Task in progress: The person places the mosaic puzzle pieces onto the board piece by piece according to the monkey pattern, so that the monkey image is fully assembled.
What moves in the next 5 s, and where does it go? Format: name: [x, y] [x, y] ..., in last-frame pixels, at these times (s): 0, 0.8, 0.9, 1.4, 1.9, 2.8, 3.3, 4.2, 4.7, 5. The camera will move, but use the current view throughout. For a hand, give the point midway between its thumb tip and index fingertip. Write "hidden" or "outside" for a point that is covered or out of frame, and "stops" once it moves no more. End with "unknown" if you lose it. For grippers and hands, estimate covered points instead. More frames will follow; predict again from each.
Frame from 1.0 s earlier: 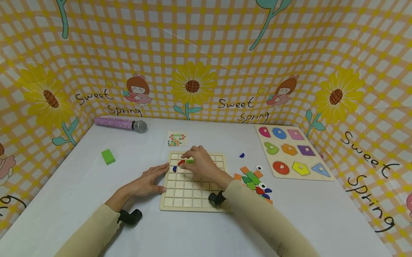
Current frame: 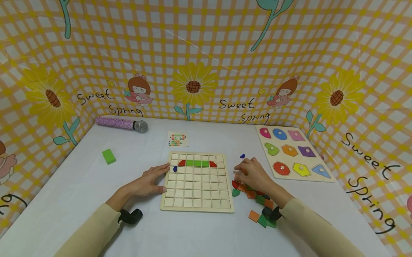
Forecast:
orange square tile: hidden [237, 177] [237, 177] [231, 174] [202, 167] [180, 169] stops
right hand: [244, 173] [247, 176] [246, 176] [240, 173] [212, 167] [191, 168] [192, 168] [205, 162] [250, 159] [266, 162]

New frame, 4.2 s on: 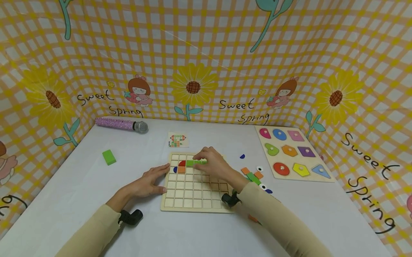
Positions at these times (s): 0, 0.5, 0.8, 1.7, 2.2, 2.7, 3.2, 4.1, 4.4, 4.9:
white round eye tile: [260, 168] hidden hidden [259, 168] [258, 167] [241, 164] [207, 168] [190, 168] stops
right hand: [205, 163] [250, 160] [266, 163] [268, 168] [267, 166] [250, 164] [218, 167] [200, 168] stops

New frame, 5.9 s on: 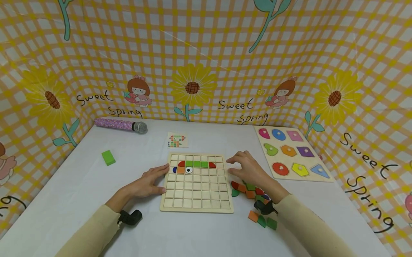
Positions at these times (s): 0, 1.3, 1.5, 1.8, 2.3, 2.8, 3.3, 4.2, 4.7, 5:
white round eye tile: hidden [263, 187] [263, 187] [263, 187] [263, 187] [259, 184] [235, 176] [203, 168] stops
right hand: [238, 166] [273, 185] [275, 186] [273, 186] [271, 186] [267, 184] [243, 175] [213, 167] stops

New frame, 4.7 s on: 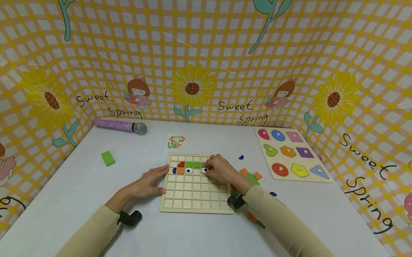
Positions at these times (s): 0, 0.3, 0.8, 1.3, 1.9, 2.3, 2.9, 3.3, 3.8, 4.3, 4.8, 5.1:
orange square tile: [257, 176] [257, 176] [257, 176] [257, 176] [257, 176] [257, 176] [259, 177] [259, 177] [243, 173] [220, 172] [212, 171] [213, 171]
right hand: [215, 170] [215, 170] [214, 171] [218, 168] [250, 169] [264, 174] [268, 176] [269, 176] [253, 173] [231, 171] [224, 170] [224, 170]

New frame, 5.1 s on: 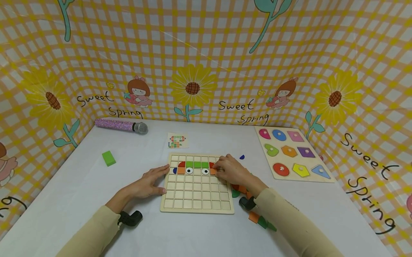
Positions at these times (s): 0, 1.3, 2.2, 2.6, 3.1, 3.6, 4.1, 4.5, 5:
blue semicircle tile: [242, 157] [242, 157] [242, 160] [242, 159] [238, 158] [226, 165] [220, 170] stops
right hand: [225, 170] [252, 157] [250, 161] [250, 161] [247, 159] [235, 166] [229, 171] stops

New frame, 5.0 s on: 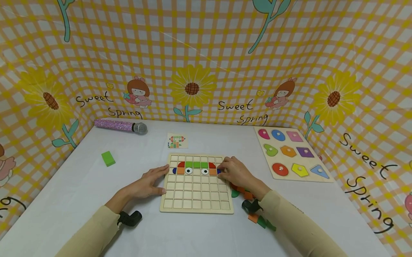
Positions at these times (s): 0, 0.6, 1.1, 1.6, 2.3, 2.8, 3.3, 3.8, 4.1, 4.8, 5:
red quarter-circle tile: [234, 186] [234, 186] [234, 185] [233, 185] [234, 185] [218, 179] [190, 174] [180, 174] stops
right hand: [227, 172] [234, 170] [241, 179] [244, 185] [245, 186] [230, 180] [203, 175] [194, 174] [193, 175] stops

